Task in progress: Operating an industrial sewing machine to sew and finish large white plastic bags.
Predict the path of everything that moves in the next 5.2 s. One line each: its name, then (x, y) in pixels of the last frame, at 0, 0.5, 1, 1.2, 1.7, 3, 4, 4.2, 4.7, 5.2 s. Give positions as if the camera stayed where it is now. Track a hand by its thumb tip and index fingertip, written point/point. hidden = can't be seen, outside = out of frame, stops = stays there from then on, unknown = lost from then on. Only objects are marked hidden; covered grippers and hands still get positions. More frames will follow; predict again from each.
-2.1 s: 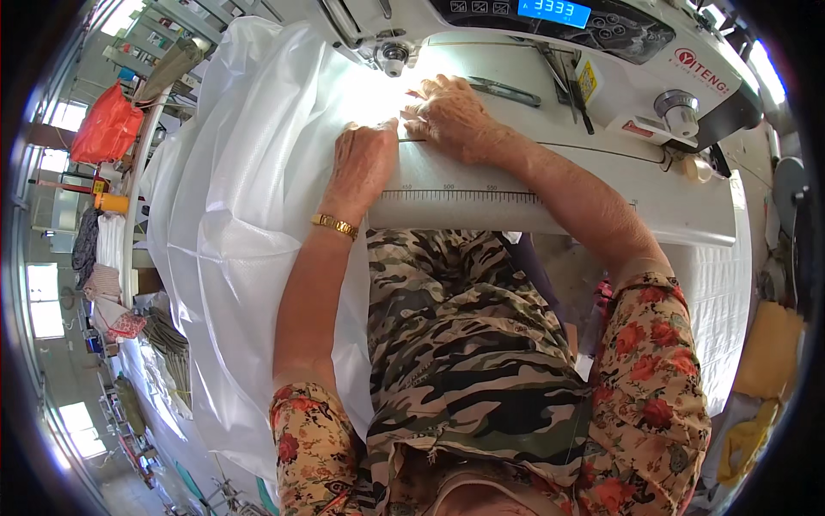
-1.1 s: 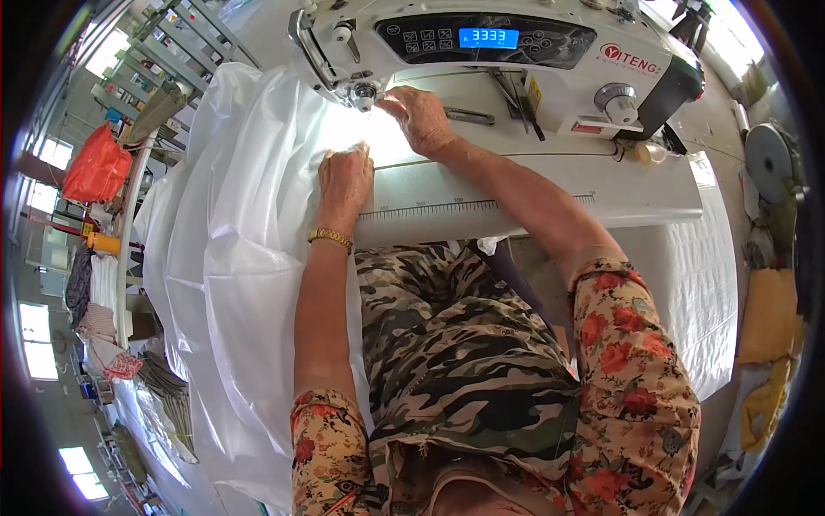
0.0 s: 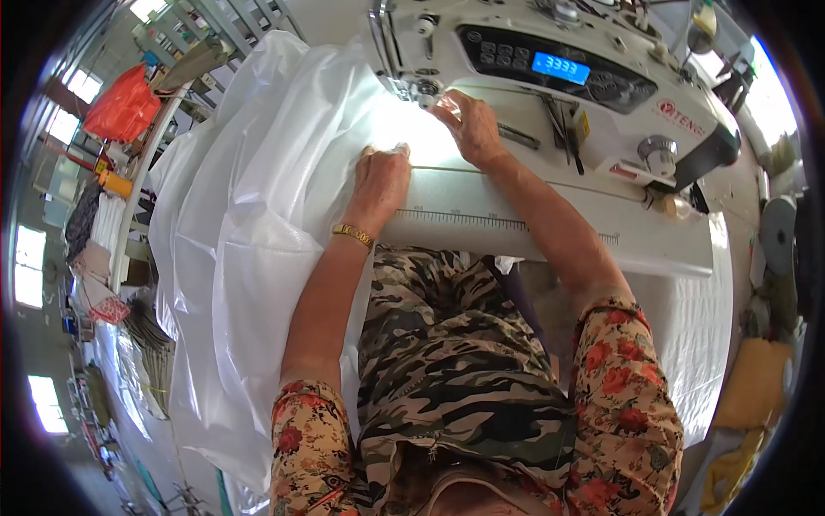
white woven plastic bag: (258, 232) (242, 260) (232, 265) (235, 263) (239, 304) (279, 353) outside outside stops
dark metal thread snips: (518, 135) (518, 135) (478, 148) (431, 147) (426, 141) (455, 164) stops
left hand: (404, 158)/(402, 156) (398, 130)/(399, 134) (367, 133)/(362, 136) (371, 142)/(364, 142) (380, 143)/(374, 144) (311, 335)/(296, 329) (275, 446)/(268, 449) (229, 456)/(225, 461) (315, 371)/(307, 375) (323, 385)/(327, 388)
right hand: (429, 109)/(443, 103) (457, 119)/(468, 111) (491, 152)/(491, 142) (439, 155)/(441, 139) (432, 145)/(432, 132) (384, 325)/(360, 318) (345, 170)/(342, 166) (359, 191)/(356, 181) (386, 183)/(378, 176) (393, 178)/(383, 173)

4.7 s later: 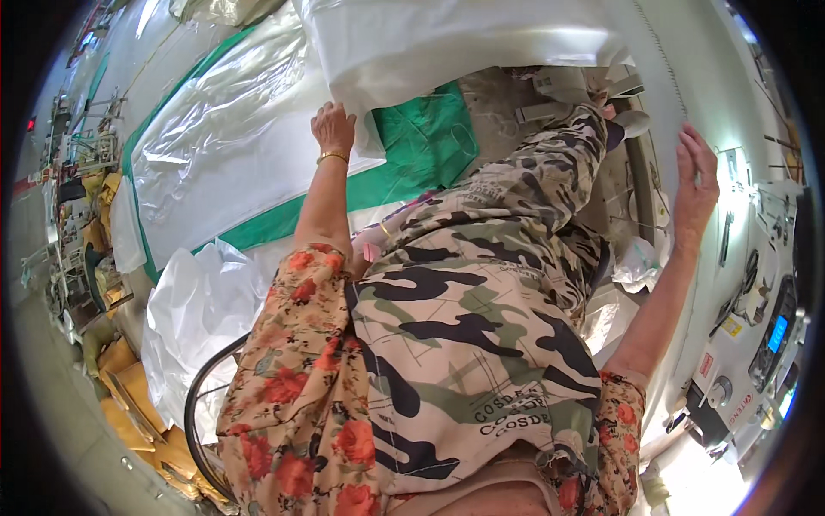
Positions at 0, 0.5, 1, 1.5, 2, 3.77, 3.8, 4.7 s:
white woven plastic bag: (425, 54) (425, 54) (398, 66) (414, 60) (417, 57) (440, 51) (439, 53) (439, 44)
left hand: (354, 114)/(342, 110) (343, 133)/(343, 139) (295, 99)/(295, 100) (332, 111)/(337, 95) (370, 97)/(364, 96) (347, 68)/(342, 70) (346, 67)/(341, 69) (383, 70)/(376, 53)
right hand: (681, 144)/(681, 130) (695, 159)/(692, 141) (694, 157)/(688, 139) (693, 158)/(689, 139) (695, 161)/(691, 141) (697, 166)/(692, 147) (697, 167)/(692, 147) (700, 174)/(695, 154)

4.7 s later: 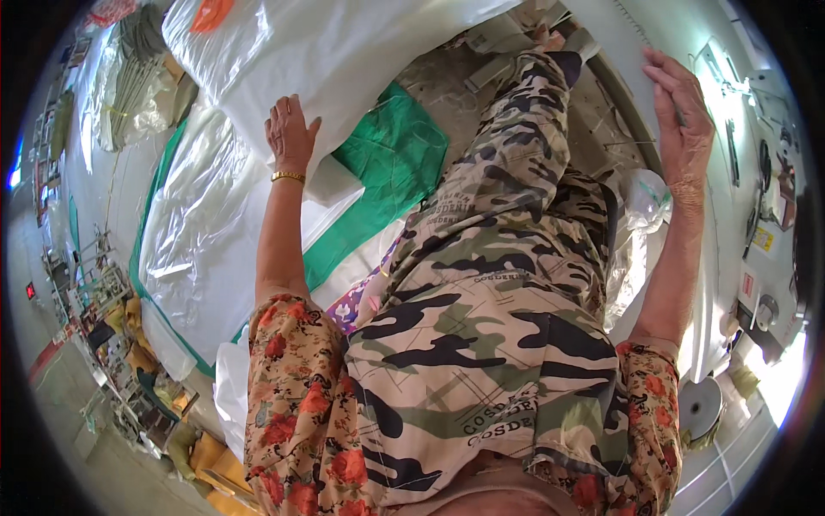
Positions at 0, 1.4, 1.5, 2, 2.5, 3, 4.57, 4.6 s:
white woven plastic bag: (338, 77) (336, 94) (338, 100) (340, 88) (342, 85) (339, 87) (356, 67) (349, 71)
left hand: (313, 115)/(298, 104) (272, 85)/(271, 87) (277, 88)/(276, 90) (322, 98)/(318, 94) (317, 96)/(318, 95) (284, 73)/(281, 77) (274, 155)/(268, 170) (287, 173)/(277, 191)
right hand: (661, 83)/(646, 63) (671, 93)/(656, 68) (672, 93)/(657, 67) (672, 93)/(658, 68) (669, 93)/(661, 79) (675, 97)/(661, 72) (457, 121)/(460, 64) (420, 129)/(410, 74)

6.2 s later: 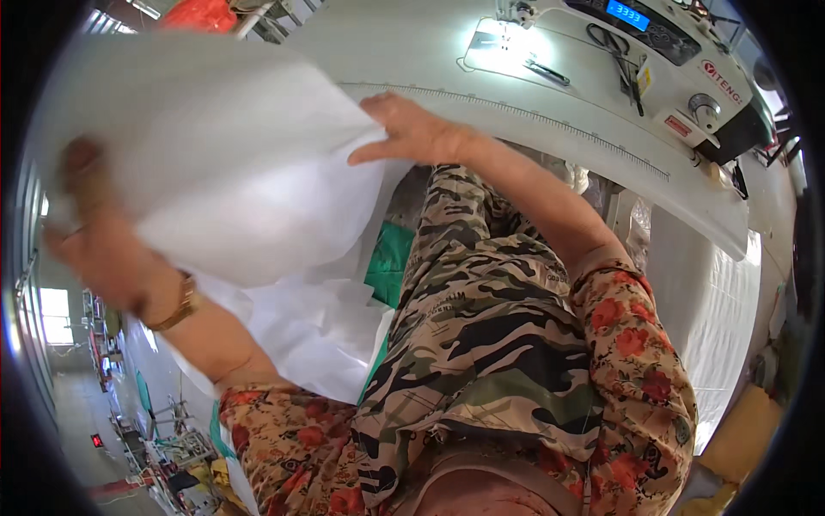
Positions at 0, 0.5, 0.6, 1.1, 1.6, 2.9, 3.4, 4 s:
white woven plastic bag: (239, 181) (228, 243) (245, 226) (352, 174) (433, 179) (453, 202) (434, 152) (415, 150)
right hand: (355, 161)/(347, 126) (416, 192)/(421, 186) (461, 195)/(454, 179) (591, 262)/(591, 270) (600, 290)/(607, 308) (570, 235)/(571, 234) (581, 245)/(583, 241) (579, 256)/(580, 255)

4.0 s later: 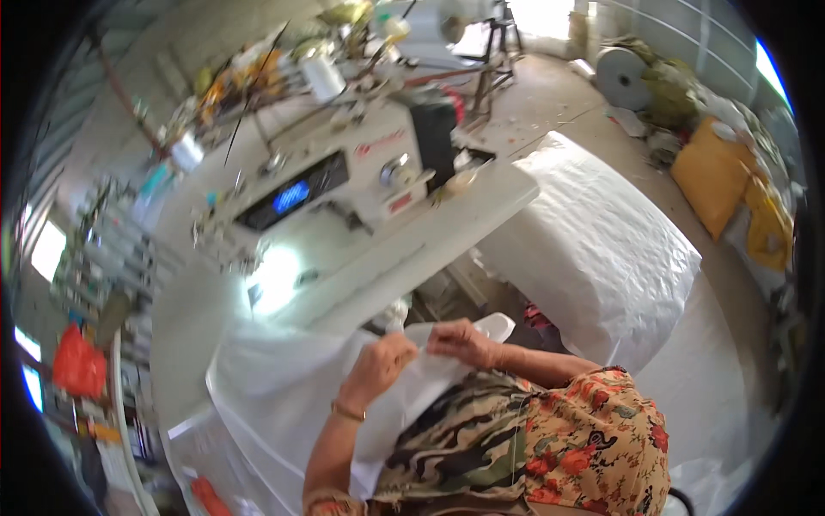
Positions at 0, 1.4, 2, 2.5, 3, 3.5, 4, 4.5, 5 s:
white woven plastic bag: (290, 393) (319, 430) (298, 434) (297, 434) (299, 432) (298, 429) (300, 427) stops
clear plastic liner bag: (206, 464) (206, 464) (228, 465) (229, 465) (231, 463) (233, 458) (236, 456) (235, 454) (245, 456)
left hand: (416, 351)/(412, 351) (279, 503)/(273, 502) (261, 489)/(260, 489) (258, 485)/(259, 486) (259, 478)/(258, 484) (259, 479)/(258, 485) (256, 481)/(254, 486) (267, 487)/(266, 489) (263, 488)/(264, 489)
right hand: (428, 350)/(430, 347) (254, 384)/(230, 368) (255, 393)/(232, 371) (257, 394)/(233, 370) (258, 392)/(236, 370) (260, 390)/(238, 368) (262, 387)/(239, 366) (264, 385)/(240, 366) (267, 382)/(243, 364)

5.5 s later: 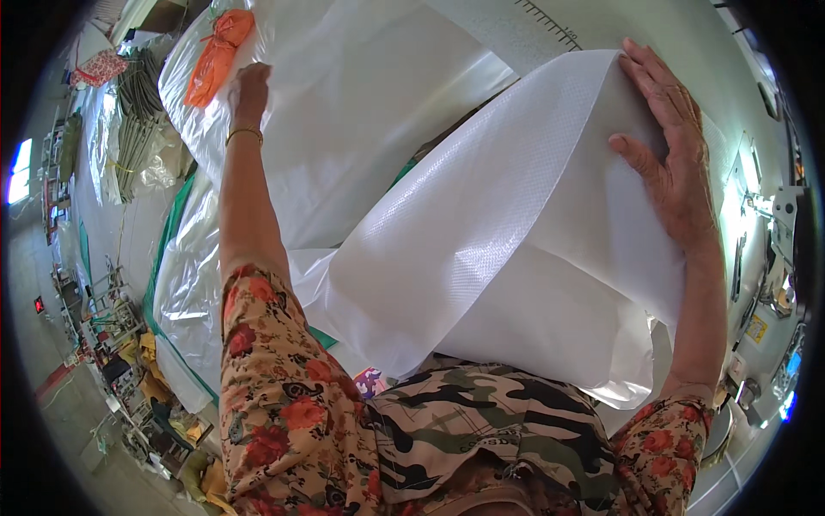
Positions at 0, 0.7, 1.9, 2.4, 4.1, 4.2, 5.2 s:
white woven plastic bag: (522, 232) (505, 231) (632, 442) stops
clear plastic liner bag: (348, 97) (326, 96) (390, 484) (420, 181) (627, 408) (638, 390) (558, 259)
left hand: (267, 70)/(268, 68) (276, 166)/(274, 168) unknown
right hand: (611, 143)/(623, 56) (598, 116)/(613, 48) outside (709, 431)/(737, 380) (610, 429)/(605, 405) (614, 419)/(607, 400) (619, 313)/(608, 322)

